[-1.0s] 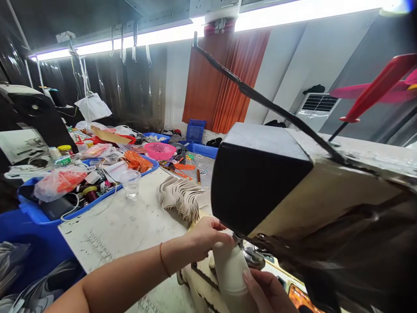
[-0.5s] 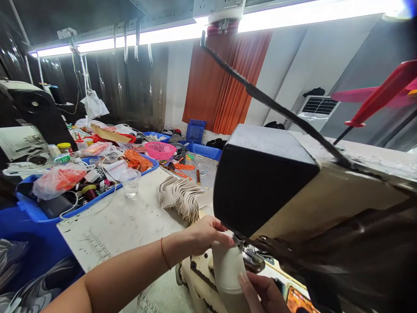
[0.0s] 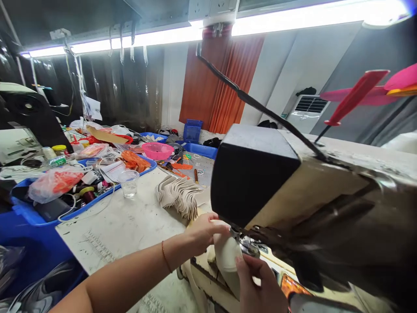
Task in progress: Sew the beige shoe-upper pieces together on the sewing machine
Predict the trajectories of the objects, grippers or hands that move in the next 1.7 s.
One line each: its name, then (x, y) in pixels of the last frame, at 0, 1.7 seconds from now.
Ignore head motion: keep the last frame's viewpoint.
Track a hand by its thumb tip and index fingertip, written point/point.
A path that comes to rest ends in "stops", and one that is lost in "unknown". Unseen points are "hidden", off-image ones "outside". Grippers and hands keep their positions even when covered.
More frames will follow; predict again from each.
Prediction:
beige shoe-upper piece: (227, 256) (230, 272)
left hand: (231, 233)/(227, 224) (233, 261)/(230, 250)

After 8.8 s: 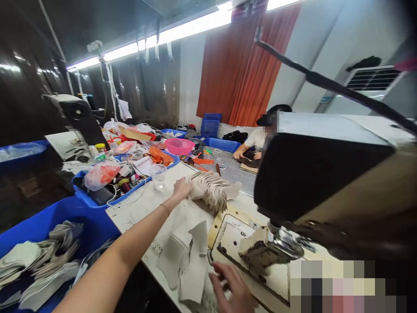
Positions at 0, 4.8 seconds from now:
beige shoe-upper piece: (195, 265) (264, 257)
left hand: (192, 183)/(188, 180) (277, 233)/(273, 223)
right hand: (209, 268)/(206, 263) (283, 254)/(280, 256)

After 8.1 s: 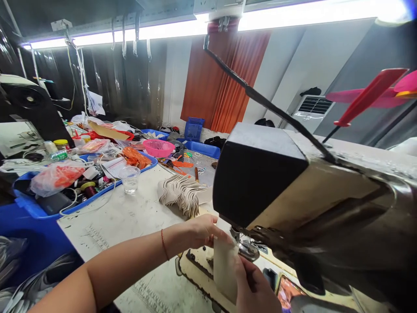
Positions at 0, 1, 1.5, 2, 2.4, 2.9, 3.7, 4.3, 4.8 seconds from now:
beige shoe-upper piece: (225, 265) (228, 272) (226, 263) (225, 259) (226, 263) (225, 257) (227, 248) (229, 250) (227, 242)
left hand: (232, 246)/(229, 237) (236, 246)/(231, 239) (233, 240)/(235, 228) (236, 253)/(229, 244) (234, 255)/(229, 246) (236, 246)/(230, 232) (242, 261)/(229, 234) (241, 262)/(230, 237) (234, 251)/(230, 234)

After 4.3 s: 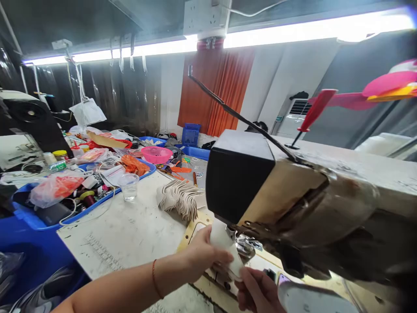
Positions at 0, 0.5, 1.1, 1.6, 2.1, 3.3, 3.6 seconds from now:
beige shoe-upper piece: (225, 245) (224, 239) (226, 238) (227, 241) (222, 233) (150, 185) (156, 186)
left hand: (236, 255)/(226, 234) (230, 246)/(227, 232) (230, 237)/(228, 230) (230, 238)/(228, 227) (231, 215)/(229, 214) (148, 188)/(140, 185) (155, 183)/(148, 186)

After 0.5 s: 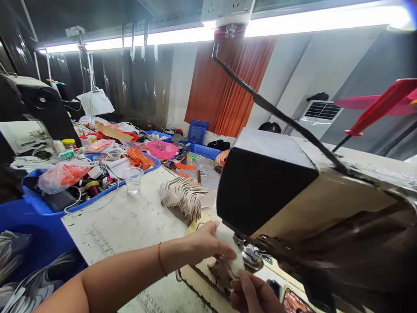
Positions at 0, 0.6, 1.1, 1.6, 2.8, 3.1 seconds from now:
beige shoe-upper piece: (230, 248) (233, 248) (233, 250) (227, 241) (155, 180) (160, 182)
left hand: (237, 257)/(233, 240) (237, 247)/(235, 238) (237, 248)/(235, 235) (239, 223)/(237, 220) (152, 184)/(144, 179) (159, 179)/(152, 181)

